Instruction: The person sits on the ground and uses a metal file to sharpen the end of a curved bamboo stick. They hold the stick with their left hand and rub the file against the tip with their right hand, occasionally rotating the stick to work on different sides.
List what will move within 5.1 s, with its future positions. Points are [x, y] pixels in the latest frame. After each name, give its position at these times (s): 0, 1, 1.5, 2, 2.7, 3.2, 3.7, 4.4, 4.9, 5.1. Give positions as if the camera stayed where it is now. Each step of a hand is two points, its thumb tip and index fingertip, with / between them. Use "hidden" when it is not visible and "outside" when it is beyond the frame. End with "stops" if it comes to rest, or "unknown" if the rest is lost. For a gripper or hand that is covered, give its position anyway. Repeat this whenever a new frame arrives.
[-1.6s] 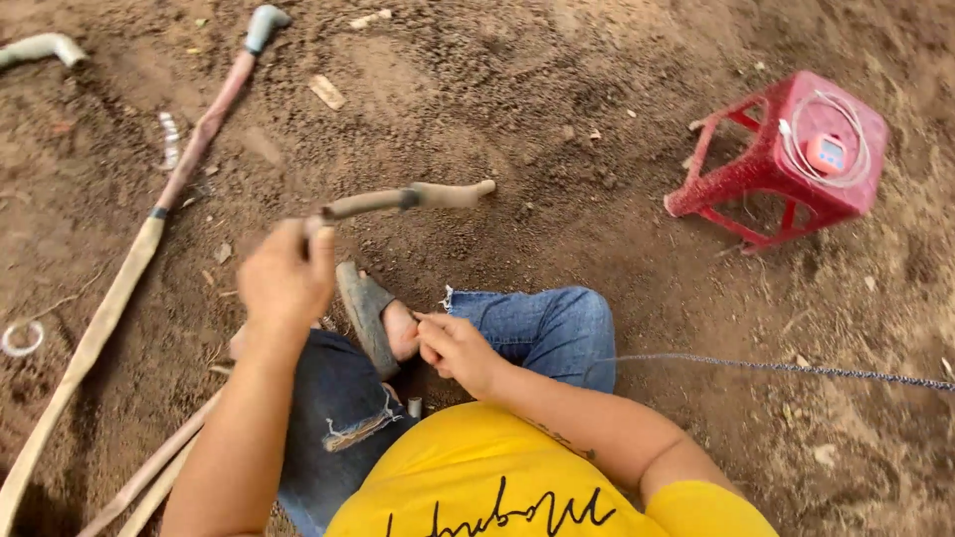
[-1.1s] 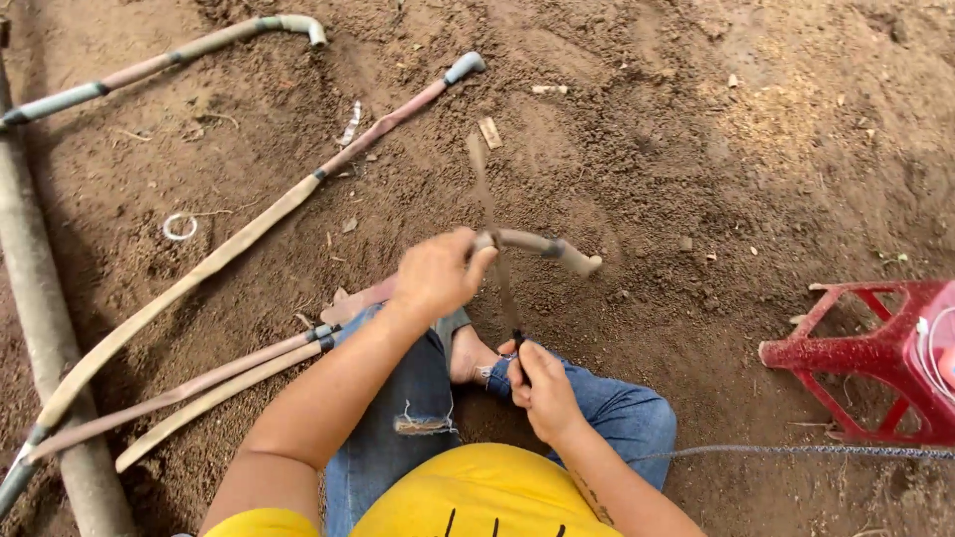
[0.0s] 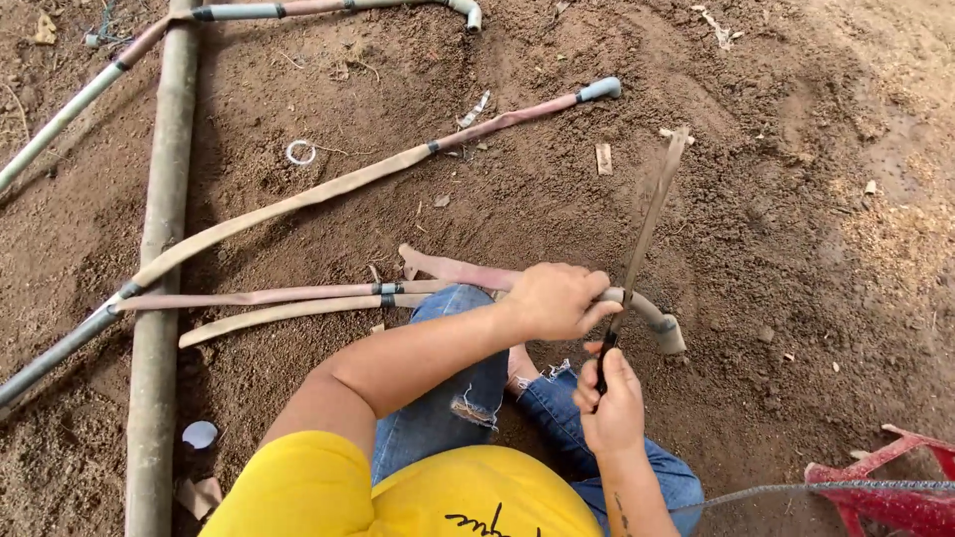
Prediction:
short curved pipe with flat hose ends: [609, 295] [591, 263] [612, 280] [611, 295] [580, 285] [580, 291] [568, 285] [595, 317] [592, 319] [588, 329]
long thin saw blade with black handle: [636, 265] [599, 296] [634, 264] [635, 280] [583, 325] [590, 317] [575, 310] [617, 296] stops
left hand: [614, 303]/[592, 292] [596, 273]/[575, 269] [617, 288]/[595, 283] [617, 307]/[593, 299] [582, 299]/[562, 285] [584, 301]/[564, 293] [573, 299]/[551, 290] [600, 329]/[575, 321] [596, 333]/[583, 311] [594, 343]/[588, 313]
right hand: [614, 353]/[593, 347] [584, 384]/[564, 382] [624, 351]/[600, 349] [616, 373]/[592, 371] [578, 418]/[555, 423] [586, 418]/[558, 422] [574, 411]/[548, 418] [605, 386]/[578, 389] [607, 386]/[578, 389] [599, 402]/[570, 404]

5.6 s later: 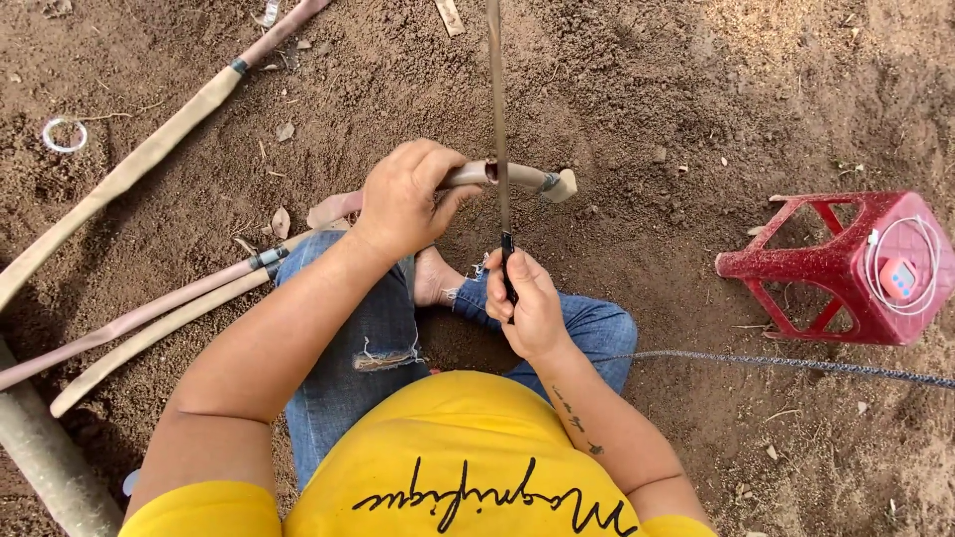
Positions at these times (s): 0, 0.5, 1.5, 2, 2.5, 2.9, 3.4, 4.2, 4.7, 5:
short curved pipe with flat hose ends: [469, 173] [438, 138] [424, 129] [423, 129] [457, 160] [428, 136] [428, 151] [399, 134] [393, 137] [447, 174]
long thin saw blade with black handle: [501, 149] [482, 167] [474, 213] [468, 215] [477, 158] [460, 190] [444, 178] [428, 168] [424, 170] [461, 114]
left hand: [475, 187]/[462, 163] [448, 151]/[435, 134] [436, 143]/[420, 134] [435, 141]/[419, 132] [467, 172]/[448, 166] [437, 147]/[422, 153] [440, 158]/[426, 158] [414, 136]/[400, 141] [408, 137]/[392, 148] [459, 179]/[445, 175]
right hand: [519, 250]/[491, 262] [497, 271]/[472, 280] [508, 318]/[489, 331] [507, 321]/[487, 334] [503, 281]/[478, 294] [499, 291]/[477, 304] [495, 298]/[477, 308] [482, 298]/[466, 308] [474, 302]/[459, 313] [492, 257]/[468, 271]

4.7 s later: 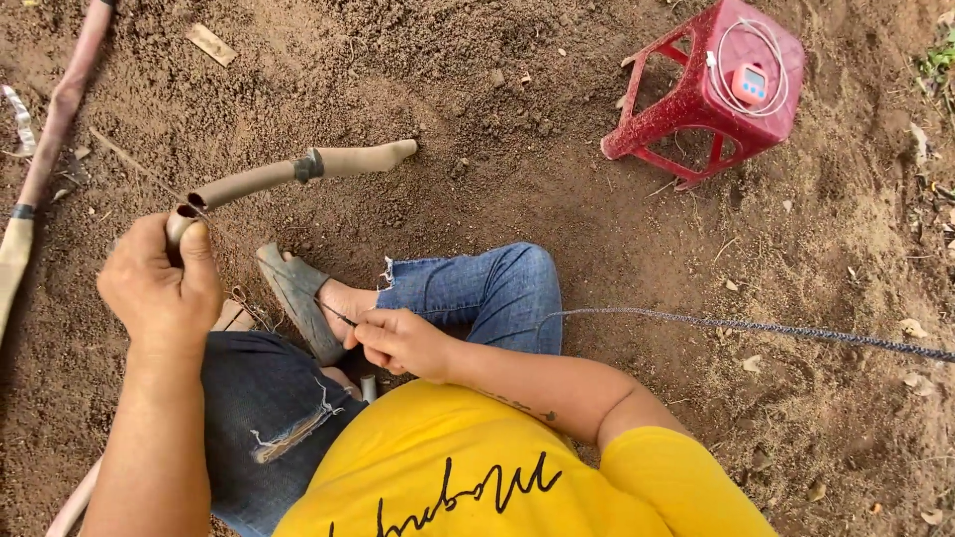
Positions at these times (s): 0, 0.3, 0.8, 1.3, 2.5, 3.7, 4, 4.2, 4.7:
short curved pipe with flat hose ends: [179, 224] [252, 233] [249, 237] [256, 233] [240, 239] [225, 207] [191, 181] [195, 176] [187, 167]
long thin saw blade with black handle: [231, 239] [223, 171] [257, 203] [284, 218] [228, 202] [283, 205] [289, 199] [293, 192] [295, 186]
left hand: [193, 216]/[186, 234] [266, 231]/[253, 234] [262, 233]/[257, 250] [271, 240]/[255, 239] [249, 236]/[238, 254] [242, 212]/[223, 225] [207, 196]/[194, 200] [208, 194]/[172, 165] [195, 178]/[164, 171]
right hand: [359, 333]/[350, 350] [343, 287]/[329, 311] [355, 295]/[339, 313] [366, 299]/[351, 317] [355, 306]/[350, 326] [363, 288]/[345, 301] [366, 272]/[352, 287] [368, 264]/[351, 280] [369, 260]/[352, 275]

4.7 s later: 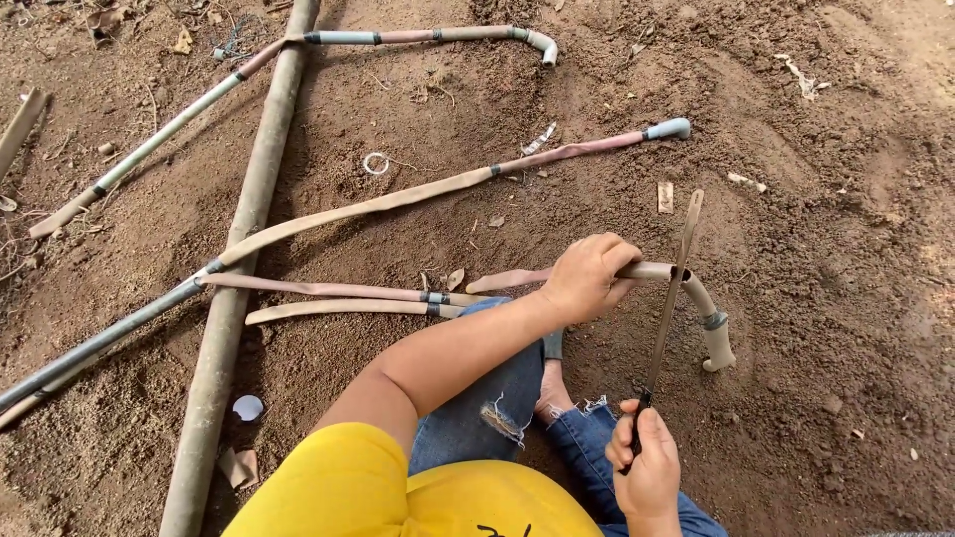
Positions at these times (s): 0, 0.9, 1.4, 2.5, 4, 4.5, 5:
short curved pipe with flat hose ends: [645, 270] [647, 265] [633, 247] [622, 258] [614, 252] [631, 265] [616, 258]
long thin saw blade with black handle: [664, 328] [660, 323] [633, 350] [625, 339] [618, 330] [635, 322] [620, 335]
left hand: [639, 276]/[634, 261] [652, 280]/[626, 265] [642, 256]/[610, 259] [630, 263]/[596, 278] [620, 263]/[593, 262] [635, 276]/[610, 271] [619, 267]/[594, 270]
right hand: [650, 412]/[626, 405] [642, 412]/[617, 407] [618, 437]/[596, 441] [614, 428]/[593, 428] [609, 413]/[588, 415] [619, 411]/[599, 409] [615, 424]/[591, 426]

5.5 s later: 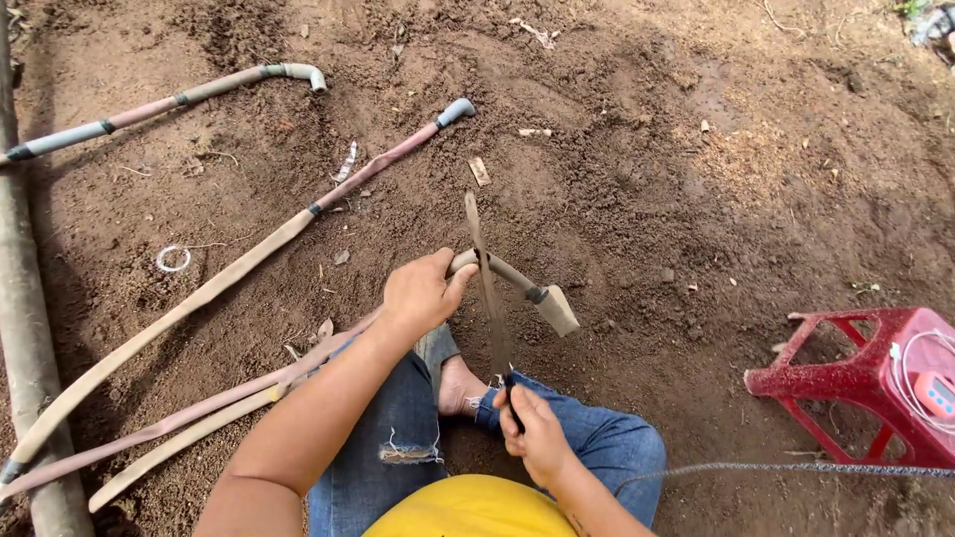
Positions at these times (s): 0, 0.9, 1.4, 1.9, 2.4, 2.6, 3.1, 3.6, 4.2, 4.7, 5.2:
short curved pipe with flat hose ends: [463, 260] [451, 261] [452, 266] [442, 252] [442, 253] [445, 250] [458, 256] [473, 275] [477, 276] [468, 270] [481, 282]
long thin saw blade with black handle: [494, 310] [487, 292] [503, 290] [482, 306] [476, 316] [478, 320] [480, 301] [490, 296] [495, 286] [486, 303] [498, 275]
left hand: [470, 267]/[447, 273] [458, 269]/[437, 280] [461, 274]/[448, 273] [450, 257]/[437, 259] [451, 255]/[432, 253] [453, 253]/[435, 255] [467, 259]/[442, 275] [483, 281]/[457, 288] [492, 282]/[461, 289] [477, 275]/[456, 281] [489, 286]/[462, 297]
right hand: [517, 389]/[498, 403] [515, 389]/[495, 407] [520, 401]/[503, 411] [508, 409]/[490, 422] [510, 403]/[483, 413] [500, 404]/[473, 413] [497, 378]/[480, 393] [502, 365]/[481, 381] [507, 360]/[488, 371] [503, 371]/[484, 383] [506, 348]/[485, 361]

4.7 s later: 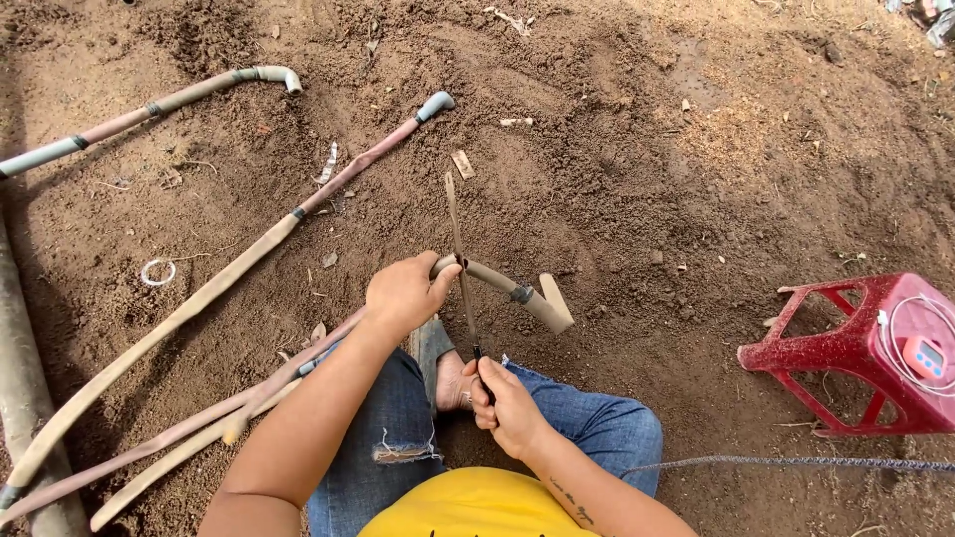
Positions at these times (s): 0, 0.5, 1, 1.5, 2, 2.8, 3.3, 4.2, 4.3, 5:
short curved pipe with flat hose ends: [445, 263] [458, 273] [449, 266] [448, 266] [450, 262] [449, 262] [450, 262] [450, 264] [462, 273] [436, 250]
long thin saw blade with black handle: [466, 294] [475, 265] [467, 285] [465, 291] [468, 291] [466, 289] [468, 299] [467, 302] [479, 290] [458, 302]
left hand: [454, 267]/[434, 274] [467, 276]/[441, 290] [458, 271]/[434, 279] [457, 270]/[434, 279] [460, 267]/[435, 275] [458, 264]/[434, 276] [462, 267]/[437, 273] [461, 267]/[438, 278] [472, 278]/[450, 283] [443, 254]/[427, 267]
right hand: [487, 360]/[470, 373] [488, 337]/[468, 351] [486, 359]/[470, 373] [484, 365]/[469, 383] [487, 351]/[468, 366] [495, 353]/[466, 364] [472, 369]/[458, 376] [472, 378]/[460, 387] [476, 362]/[463, 369] [466, 387]/[454, 398]

